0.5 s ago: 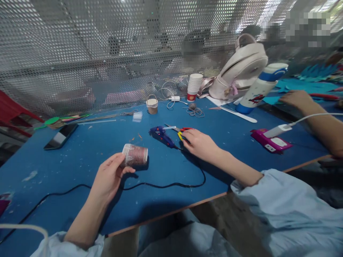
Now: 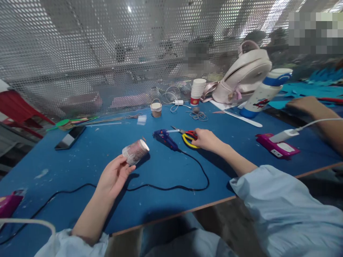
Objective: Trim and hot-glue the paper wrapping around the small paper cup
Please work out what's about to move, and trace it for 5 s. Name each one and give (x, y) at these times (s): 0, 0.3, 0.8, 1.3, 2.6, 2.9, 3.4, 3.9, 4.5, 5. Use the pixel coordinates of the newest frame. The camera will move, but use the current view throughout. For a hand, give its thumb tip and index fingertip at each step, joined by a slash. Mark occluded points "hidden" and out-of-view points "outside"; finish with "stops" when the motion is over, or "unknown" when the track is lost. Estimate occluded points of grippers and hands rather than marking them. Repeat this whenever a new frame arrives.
small brown-wrapped paper cup with white trim: (136, 152) (132, 149) (136, 161) (136, 162) (135, 167) (134, 169) (134, 168) (133, 166) (134, 163) (141, 168)
scissors with red and yellow handles: (186, 136) (207, 125) (166, 170) (166, 171) (165, 171) (165, 172) (163, 171) (165, 170) (163, 170) (160, 159)
left hand: (128, 158)/(128, 154) (125, 156)/(126, 152) (136, 173)/(135, 172) (137, 175)/(134, 173) (137, 177)/(133, 174) (136, 177)/(133, 176) (136, 177)/(133, 176) (138, 177)/(134, 176) (133, 172)/(133, 170) (138, 181)/(137, 175)
right hand: (194, 141)/(194, 137) (205, 133)/(211, 122) (169, 178)/(165, 160) (171, 179)/(166, 164) (170, 178)/(166, 164) (171, 179)/(167, 165) (169, 179)/(165, 164) (171, 177)/(166, 163) (169, 177)/(164, 161) (156, 168)/(155, 155)

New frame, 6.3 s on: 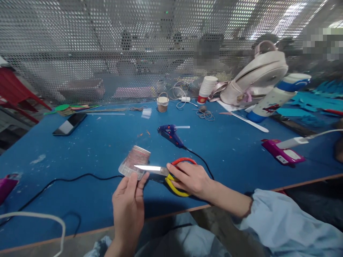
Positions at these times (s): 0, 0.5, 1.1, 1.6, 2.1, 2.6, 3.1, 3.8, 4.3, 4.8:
scissors with red and yellow handles: (168, 172) (168, 176) (165, 171) (166, 172) (165, 175) (165, 176) (163, 177) (163, 181) (162, 179) (164, 178)
left hand: (134, 169)/(138, 169) (126, 166)/(131, 160) (131, 170)/(131, 166) (132, 171)/(131, 169) (131, 170)/(130, 169) (132, 170)/(131, 169) (130, 169)/(130, 169) (130, 170)/(129, 169) (130, 169)/(132, 172) (127, 167)/(128, 161)
right hand: (173, 179)/(166, 165) (173, 181)/(168, 168) (170, 177)/(166, 163) (171, 179)/(166, 164) (169, 181)/(163, 166) (170, 182)/(163, 169) (168, 184)/(161, 170) (166, 188)/(160, 173) (167, 185)/(161, 171) (168, 184)/(164, 170)

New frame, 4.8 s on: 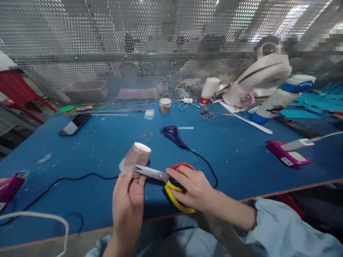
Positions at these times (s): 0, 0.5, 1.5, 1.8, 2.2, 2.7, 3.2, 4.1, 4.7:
scissors with red and yellow handles: (167, 178) (165, 177) (168, 176) (168, 177) (169, 176) (172, 173) (166, 175) stops
left hand: (131, 167)/(131, 161) (134, 169)/(133, 163) (131, 167)/(134, 161) (134, 168)/(133, 160) (138, 171)/(133, 162) (136, 171)/(136, 166) (144, 175)/(141, 170) (136, 175)/(137, 178) (132, 173)/(134, 170)
right hand: (171, 185)/(167, 171) (169, 185)/(165, 170) (174, 183)/(168, 169) (173, 183)/(169, 169) (174, 183)/(169, 169) (176, 179)/(172, 164) (171, 181)/(166, 168) stops

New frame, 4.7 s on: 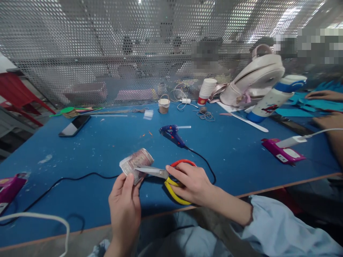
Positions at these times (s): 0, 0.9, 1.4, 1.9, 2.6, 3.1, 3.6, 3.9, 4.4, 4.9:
small brown-wrapped paper cup with white trim: (137, 164) (136, 165) (134, 164) (132, 163) (130, 162) (130, 163) (131, 165) (131, 165) (130, 164) (130, 162)
scissors with red and yellow handles: (167, 175) (166, 176) (169, 170) (175, 164) (163, 177) (163, 178) (163, 178) (164, 179) (165, 178) (160, 178)
right hand: (172, 180)/(166, 167) (168, 181)/(164, 169) (170, 177)/(166, 164) (175, 171)/(171, 158) (167, 183)/(163, 169) (167, 184)/(163, 170) (167, 183)/(164, 170) (167, 182)/(163, 170) (169, 183)/(164, 170) (165, 182)/(160, 170)

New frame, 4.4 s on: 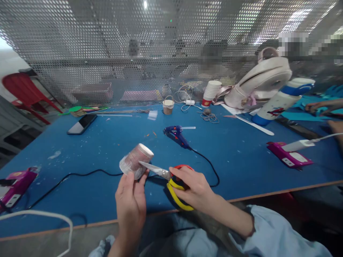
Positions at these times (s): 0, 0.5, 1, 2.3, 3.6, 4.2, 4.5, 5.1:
small brown-wrapped paper cup with white trim: (136, 162) (135, 161) (135, 162) (127, 160) (146, 147) stops
scissors with red and yellow handles: (170, 177) (165, 177) (167, 176) (226, 154) (204, 131) stops
dark blue hot glue gun: (176, 134) (176, 134) (176, 134) (176, 134) (177, 129) (174, 144) (173, 144) (172, 149)
right hand: (173, 182)/(169, 170) (169, 181)/(165, 169) (170, 183)/(167, 170) (224, 156)/(219, 147) (175, 137)/(172, 138) (170, 156)/(174, 156) (170, 157)/(174, 157) (169, 161)/(169, 160)

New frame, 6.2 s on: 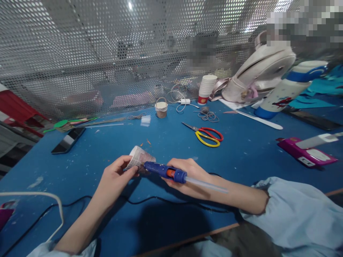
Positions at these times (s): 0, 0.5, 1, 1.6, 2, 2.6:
small brown-wrapped paper cup with white trim: (141, 159) (141, 159) (141, 159) (136, 162) (140, 166) (151, 185)
dark blue hot glue gun: (165, 172) (165, 172) (165, 174) (179, 148) (177, 142) (181, 145)
left hand: (139, 166)/(139, 162) (139, 166)/(139, 162) (140, 166)/(140, 162) (135, 163)/(133, 163) (136, 164)/(134, 171) (147, 181)/(145, 190)
right hand: (165, 179)/(167, 177) (166, 180)/(167, 178) (166, 180)/(167, 178) (174, 155)/(181, 155) (175, 146)/(175, 146) (187, 157)/(186, 146)

